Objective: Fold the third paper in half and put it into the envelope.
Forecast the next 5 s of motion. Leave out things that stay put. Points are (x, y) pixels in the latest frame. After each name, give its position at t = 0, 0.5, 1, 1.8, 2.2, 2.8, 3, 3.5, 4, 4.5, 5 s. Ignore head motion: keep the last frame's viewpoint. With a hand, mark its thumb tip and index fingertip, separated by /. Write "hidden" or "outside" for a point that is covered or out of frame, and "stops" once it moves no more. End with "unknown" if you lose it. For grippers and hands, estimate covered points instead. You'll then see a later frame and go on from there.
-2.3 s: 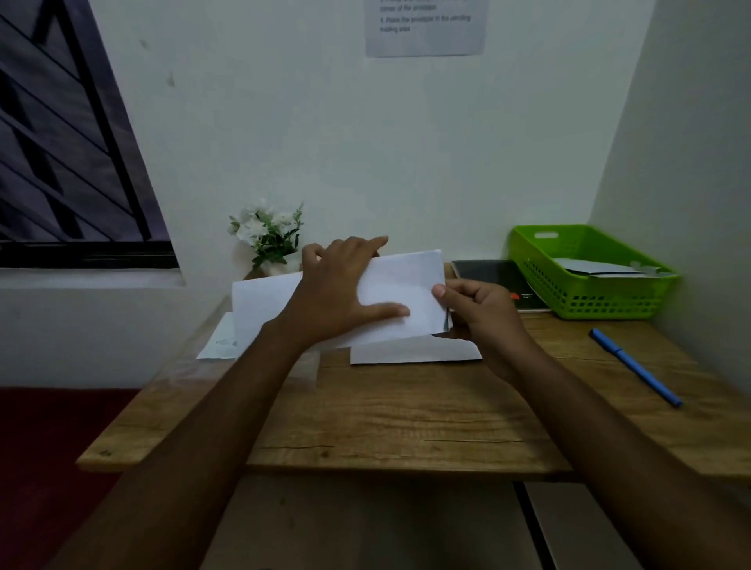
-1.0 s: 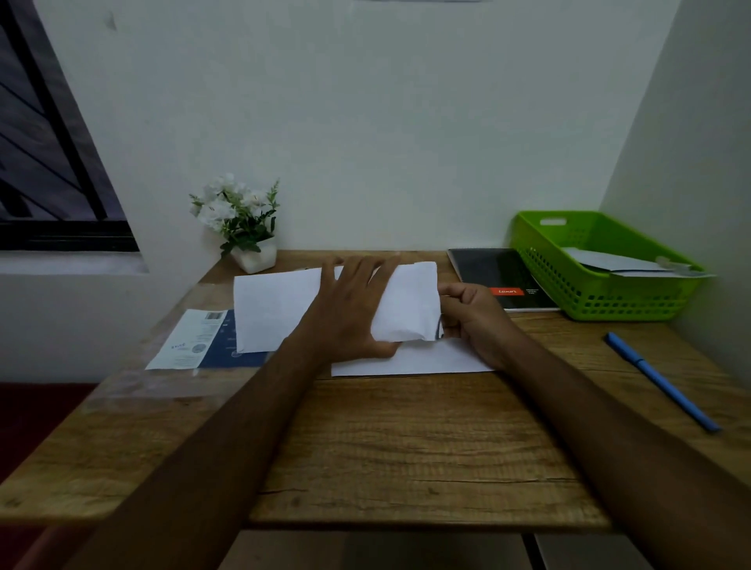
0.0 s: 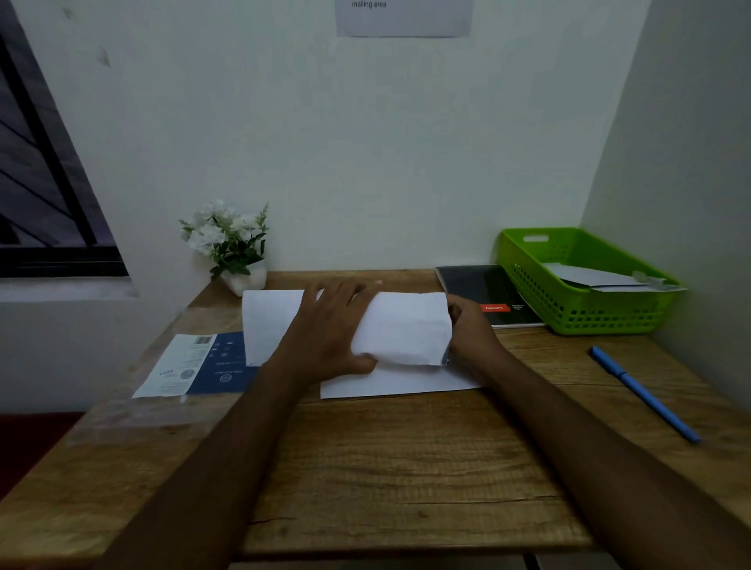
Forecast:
white envelope: (346, 328) (344, 328) (290, 295) (291, 303) (288, 304) (315, 324) (320, 324) (323, 323) (323, 322) (348, 330) (353, 323)
folded white paper: (405, 377) (405, 377) (413, 356) (456, 273) (451, 289) (467, 292) (460, 294) (441, 303) (437, 305) hidden hidden
left hand: (380, 359)/(376, 282) (380, 355)/(369, 279) (326, 320)/(301, 256) (331, 326)/(306, 261) (333, 327)/(304, 259) (355, 357)/(348, 282) (364, 358)/(352, 281) (368, 354)/(355, 279) (367, 353)/(354, 280) (392, 368)/(381, 285) (395, 359)/(380, 277)
right hand: (420, 317)/(415, 298) (430, 311)/(425, 295) (457, 365)/(456, 349) (501, 267)/(509, 261) (496, 275)/(503, 261) (508, 266)/(516, 257) (499, 268)/(506, 260) (463, 283)/(451, 283) (457, 292)/(450, 300) (432, 316)/(430, 302) (427, 318)/(426, 302)

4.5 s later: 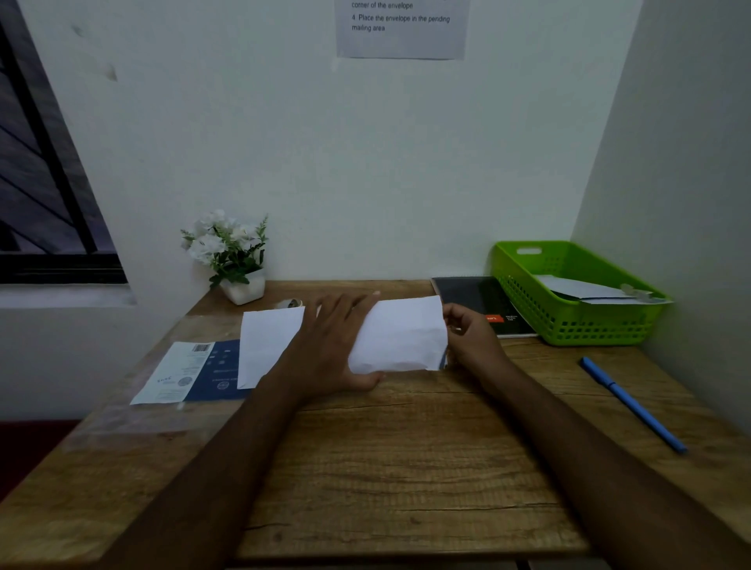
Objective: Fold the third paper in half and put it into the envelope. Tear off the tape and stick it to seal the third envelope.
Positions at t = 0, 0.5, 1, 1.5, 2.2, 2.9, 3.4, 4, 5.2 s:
white envelope: (345, 338) (349, 332) (385, 297) (384, 306) (396, 383) stops
small white tape roll: (289, 304) (289, 304) (289, 304) (289, 304) (289, 304) (289, 304) (293, 314) (364, 329) (383, 351)
left hand: (388, 376)/(377, 295) (391, 367)/(376, 287) (363, 300)/(364, 280) (342, 329)/(346, 291) (348, 362)/(355, 344) (351, 353)/(356, 343) (312, 331)/(295, 304) (363, 355)/(355, 330) (390, 372)/(393, 325)
right hand: (427, 326)/(425, 312) (422, 328)/(421, 312) (408, 329)/(403, 305) (427, 308)/(420, 293) (477, 348)/(488, 363) (479, 343)/(480, 348) (422, 344)/(414, 349) (408, 343)/(403, 326) (396, 347)/(393, 334)

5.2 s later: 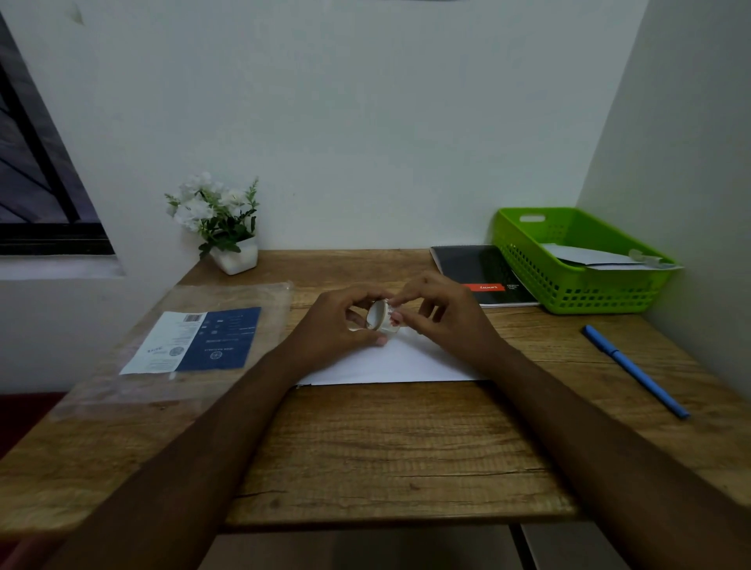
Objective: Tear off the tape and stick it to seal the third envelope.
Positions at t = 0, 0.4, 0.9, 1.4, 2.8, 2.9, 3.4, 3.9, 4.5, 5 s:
small white tape roll: (381, 317) (389, 317) (383, 316) (313, 282) (288, 276) stops
piece of patterned tape: hidden hidden (404, 299) (404, 296) (395, 298) (394, 296) (389, 308) (473, 269) (491, 326) (489, 319)
left hand: (388, 340)/(392, 292) (387, 339)/(390, 295) (381, 338)/(387, 295) (320, 298)/(313, 263) (375, 287)/(370, 284) (392, 295)/(388, 293) (386, 307)/(388, 305) (404, 325)/(406, 318) (484, 338)/(468, 326) (473, 315)/(470, 314)
right hand: (394, 315)/(392, 302) (400, 297)/(399, 301) (416, 286)/(410, 292) (416, 288)/(415, 284) (409, 293)/(408, 288) (409, 291)/(405, 289) (393, 307)/(397, 298) (476, 261)/(474, 257) (490, 321)/(496, 323) (492, 316)/(492, 310)

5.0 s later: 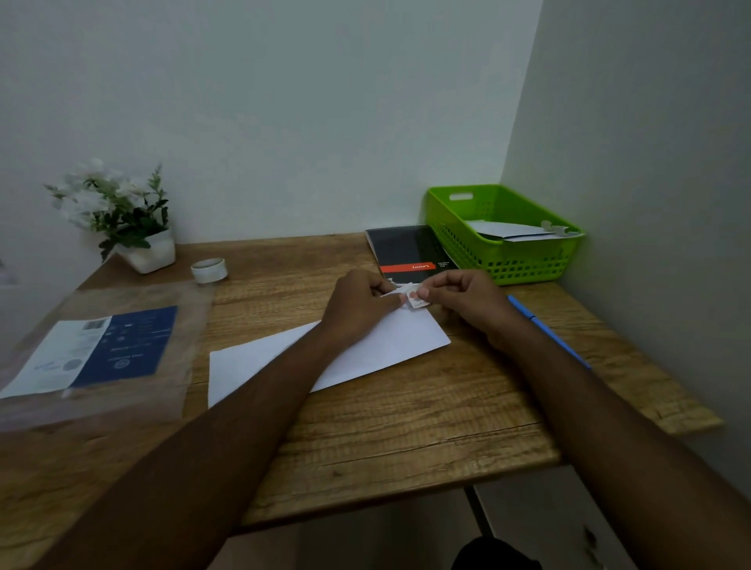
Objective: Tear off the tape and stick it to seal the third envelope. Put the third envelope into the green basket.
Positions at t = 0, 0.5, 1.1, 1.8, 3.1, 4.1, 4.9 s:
white envelope: (329, 350) (329, 352) (329, 354) (329, 353) (318, 350) (335, 323) (482, 175)
left hand: (401, 295)/(399, 294) (395, 294)/(401, 288) (394, 293)/(401, 289) (403, 295)/(403, 290) (398, 290)/(398, 299) (394, 293)/(390, 275) (506, 280)/(477, 228)
right hand: (418, 294)/(418, 288) (412, 300)/(414, 289) (409, 304)/(410, 291) (406, 304)/(408, 295) (404, 321)/(411, 309) (417, 294)/(426, 293) (544, 232)/(542, 244)

